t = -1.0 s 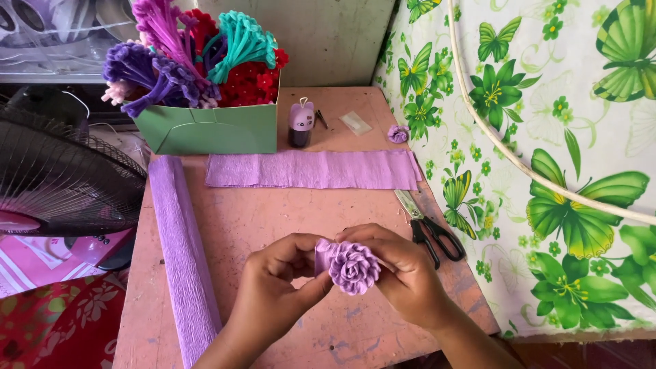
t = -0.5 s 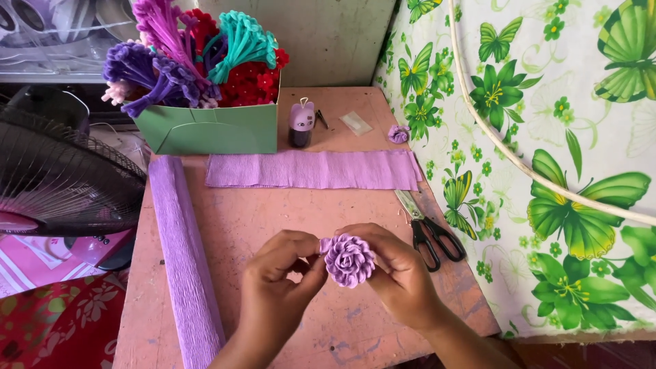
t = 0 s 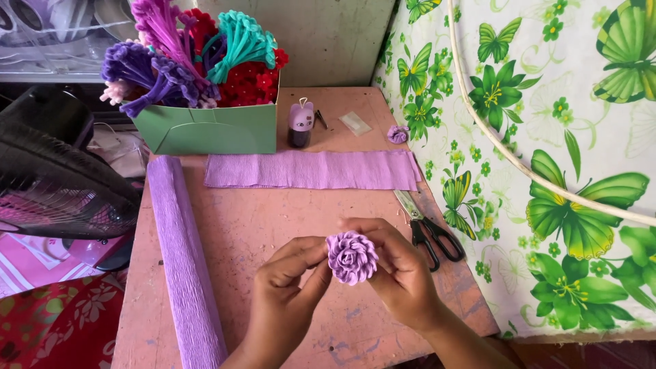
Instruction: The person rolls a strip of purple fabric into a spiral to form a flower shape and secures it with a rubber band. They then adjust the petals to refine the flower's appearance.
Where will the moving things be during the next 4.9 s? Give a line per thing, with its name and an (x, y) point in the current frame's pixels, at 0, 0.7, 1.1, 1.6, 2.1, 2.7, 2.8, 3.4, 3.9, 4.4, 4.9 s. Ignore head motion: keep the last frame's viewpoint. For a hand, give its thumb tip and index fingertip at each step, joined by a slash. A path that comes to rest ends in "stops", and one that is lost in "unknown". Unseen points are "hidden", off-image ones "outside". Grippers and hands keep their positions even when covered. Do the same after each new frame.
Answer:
purple crepe paper flower: (352, 257) (355, 258) (353, 271) (347, 311) (353, 308) (386, 298) (384, 300) (367, 290) (356, 278) (359, 291) (354, 285)
left hand: (336, 265)/(340, 244) (331, 271)/(325, 214) (347, 282)/(346, 240) (381, 314)/(368, 278) (390, 345)/(367, 269) (378, 300)/(373, 275) (371, 301)/(367, 276) (348, 284)/(364, 269) (338, 268)/(357, 244) (343, 277)/(349, 269) (344, 283)/(349, 276)
right hand: (358, 262)/(349, 238) (368, 266)/(363, 254) (368, 266)/(361, 261) (353, 290)/(365, 287) (362, 284)/(378, 294) (379, 270)/(383, 269) (376, 270)/(380, 270) (372, 271)/(367, 274) (376, 272)/(376, 263) (360, 303)/(343, 274) (380, 310)/(363, 238)

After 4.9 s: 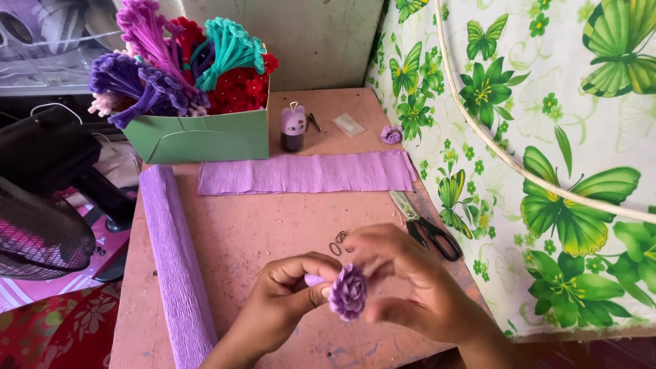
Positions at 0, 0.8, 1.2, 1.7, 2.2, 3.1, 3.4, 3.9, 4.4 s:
purple crepe paper flower: (346, 291) (326, 253) (310, 249) (302, 240) (314, 240) (318, 244) (329, 251) (294, 236) (316, 247)
thin black rubber band: hidden hidden hidden (338, 242) hidden hidden (349, 277) (338, 235) (356, 215)
left hand: (336, 289)/(341, 282) (316, 262)/(314, 252) (303, 252)/(306, 248) (301, 249)/(301, 237) (318, 258)/(317, 247) (314, 255)/(313, 248) (323, 264)/(323, 251) (282, 254)/(285, 234) (313, 269)/(311, 247)
right hand: (369, 318)/(352, 245) (372, 219)/(363, 191) (345, 242)/(337, 244) (343, 241)/(336, 238) (326, 259)/(318, 257) (350, 268)/(348, 228) (330, 306)/(327, 229) (364, 240)/(370, 255) (407, 210)/(392, 160)

